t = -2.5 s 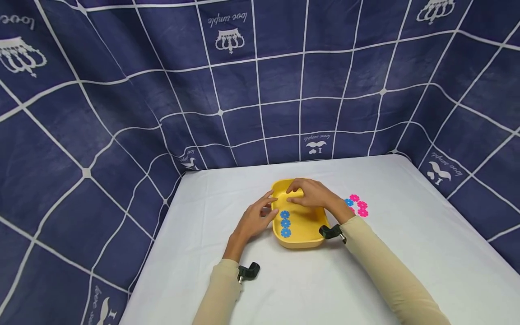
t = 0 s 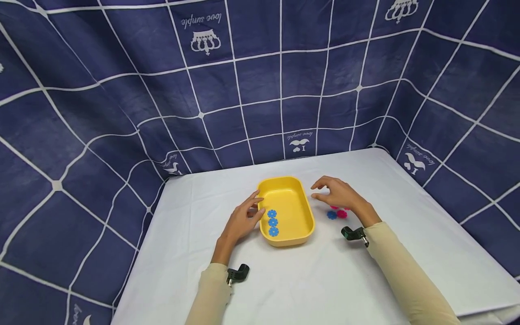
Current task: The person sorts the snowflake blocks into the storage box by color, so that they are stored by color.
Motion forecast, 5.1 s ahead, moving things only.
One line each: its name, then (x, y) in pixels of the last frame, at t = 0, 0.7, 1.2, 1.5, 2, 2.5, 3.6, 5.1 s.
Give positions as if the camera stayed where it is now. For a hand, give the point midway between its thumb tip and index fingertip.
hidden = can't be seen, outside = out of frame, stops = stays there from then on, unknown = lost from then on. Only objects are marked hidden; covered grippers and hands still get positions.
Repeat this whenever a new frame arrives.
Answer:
right hand: (311, 194) (322, 195) (327, 198) (332, 199) (335, 198) (335, 198) (332, 198) (324, 194)

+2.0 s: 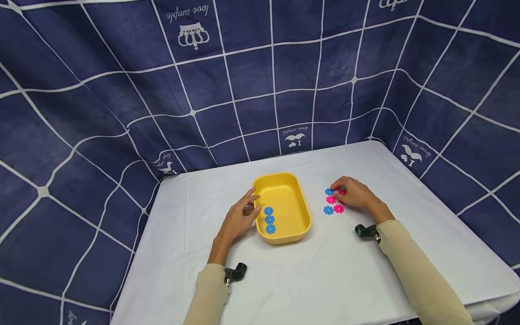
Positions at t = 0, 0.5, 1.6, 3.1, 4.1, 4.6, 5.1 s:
blue snowflake block: (329, 191) (329, 192) (327, 191) (320, 187) (305, 183) (298, 182) (291, 181)
right hand: (332, 194) (331, 193) (328, 194) (320, 190) (305, 185) (298, 185) (290, 183)

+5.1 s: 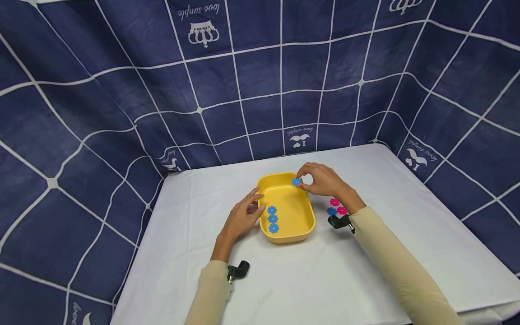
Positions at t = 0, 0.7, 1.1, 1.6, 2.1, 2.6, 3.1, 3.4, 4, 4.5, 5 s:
blue snowflake block: (297, 181) (287, 182) (280, 183) (274, 184) (269, 187) (267, 193) (268, 196) (268, 199) (268, 201) stops
right hand: (296, 183) (285, 184) (278, 184) (272, 186) (268, 189) (266, 195) (267, 198) stops

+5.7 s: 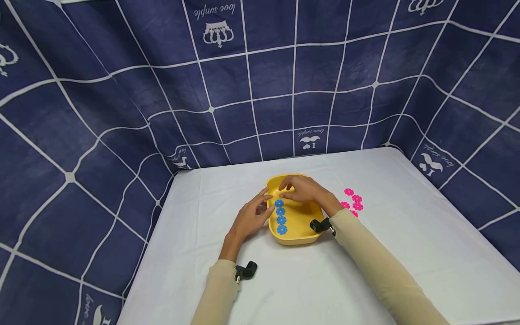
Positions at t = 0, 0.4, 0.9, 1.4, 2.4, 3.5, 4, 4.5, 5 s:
right hand: (278, 194) (285, 192) (297, 190) (309, 190) (326, 194) (339, 201) (340, 211) (342, 217) (342, 217)

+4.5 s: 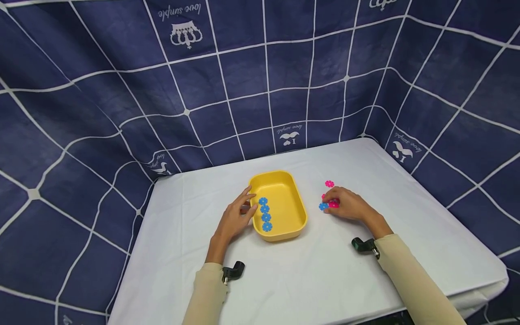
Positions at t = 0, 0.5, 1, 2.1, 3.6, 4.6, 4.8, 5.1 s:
blue snowflake block: (323, 207) (323, 206) (322, 206) (318, 195) (289, 183) (265, 184) (262, 186) (259, 185)
right hand: (323, 209) (322, 209) (321, 210) (318, 198) (287, 185) (263, 186) (259, 188) (256, 187)

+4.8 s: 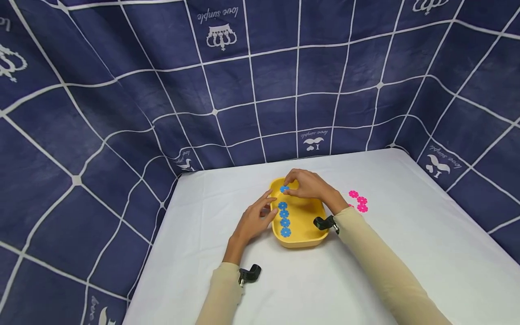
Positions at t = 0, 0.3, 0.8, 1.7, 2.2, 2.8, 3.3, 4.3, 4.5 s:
right hand: (282, 191) (279, 191) (278, 196) (280, 200) (279, 201) (279, 200) (278, 195) (290, 190) (296, 188)

